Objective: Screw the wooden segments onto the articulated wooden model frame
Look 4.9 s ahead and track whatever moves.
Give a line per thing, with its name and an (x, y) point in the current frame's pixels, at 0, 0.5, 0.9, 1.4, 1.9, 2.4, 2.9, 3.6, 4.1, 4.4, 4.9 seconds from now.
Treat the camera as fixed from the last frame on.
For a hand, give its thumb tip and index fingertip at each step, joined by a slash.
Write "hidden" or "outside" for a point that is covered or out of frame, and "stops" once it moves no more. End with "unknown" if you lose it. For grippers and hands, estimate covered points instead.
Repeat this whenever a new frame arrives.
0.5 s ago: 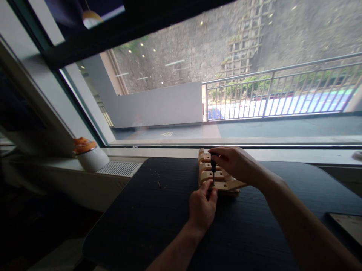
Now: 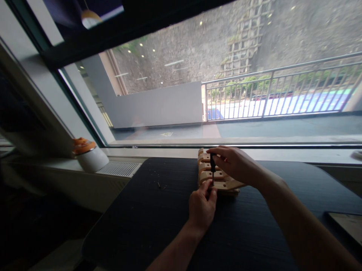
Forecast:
right hand: (214, 156)/(205, 153) (214, 156)/(209, 155) (209, 158)/(205, 158) (214, 157)/(209, 155) (211, 158)/(207, 158) (210, 159)/(212, 161) (212, 160)/(204, 156) (211, 157)/(207, 158) (213, 157)/(209, 158) (212, 156)/(205, 154) (212, 157)/(205, 153)

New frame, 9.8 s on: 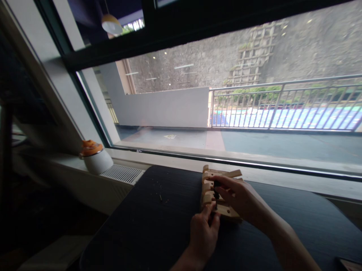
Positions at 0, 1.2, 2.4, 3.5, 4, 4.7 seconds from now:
right hand: (218, 188)/(209, 179) (218, 184)/(213, 178) (220, 185)/(210, 177) (222, 185)/(212, 177) (219, 188)/(216, 181) (217, 187)/(211, 182)

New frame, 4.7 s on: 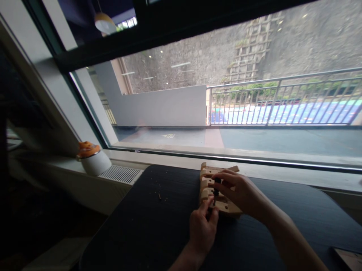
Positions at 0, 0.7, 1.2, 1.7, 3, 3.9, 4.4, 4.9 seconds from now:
small black screwdriver: (216, 192) (215, 194) (217, 193) (217, 189) (217, 193) (218, 195) (215, 200) (216, 197)
small dark screw: hidden hidden hidden (214, 204) (214, 204) (215, 209) (212, 213) (214, 213)
left hand: (215, 207)/(215, 197) (215, 202)/(219, 202) (216, 203)/(218, 201) (218, 212)/(215, 197) (213, 218)/(210, 204) (211, 214)/(212, 201) (211, 214)/(210, 196) (211, 214)/(211, 202)
right hand: (215, 183)/(210, 179) (235, 203)/(230, 180) (219, 191)/(214, 169) (215, 185)/(212, 177) (215, 186)/(209, 181) (215, 185)/(209, 179) (213, 192)/(205, 184) (213, 188)/(210, 185)

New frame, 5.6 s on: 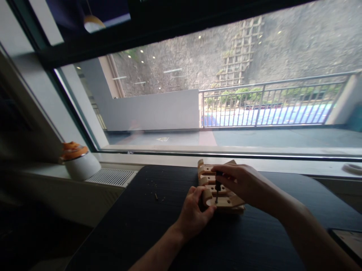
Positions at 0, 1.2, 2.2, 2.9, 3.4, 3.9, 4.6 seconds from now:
left hand: (212, 206)/(210, 191) (211, 208)/(211, 184) (209, 205)/(211, 182) (210, 206)/(211, 183) (209, 206)/(211, 184) (206, 198)/(201, 179) (211, 210)/(203, 178)

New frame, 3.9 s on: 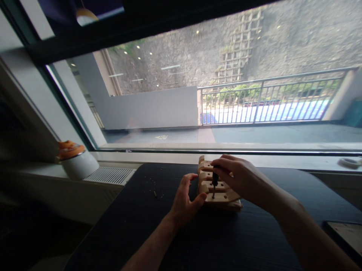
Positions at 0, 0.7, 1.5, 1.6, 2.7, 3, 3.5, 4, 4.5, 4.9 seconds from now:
curved wooden segment with holes: (222, 197) (225, 199) stops
left hand: (205, 194)/(199, 176) (210, 206)/(201, 175) (206, 199)/(205, 186) (207, 201)/(207, 188) (208, 202)/(207, 191) stops

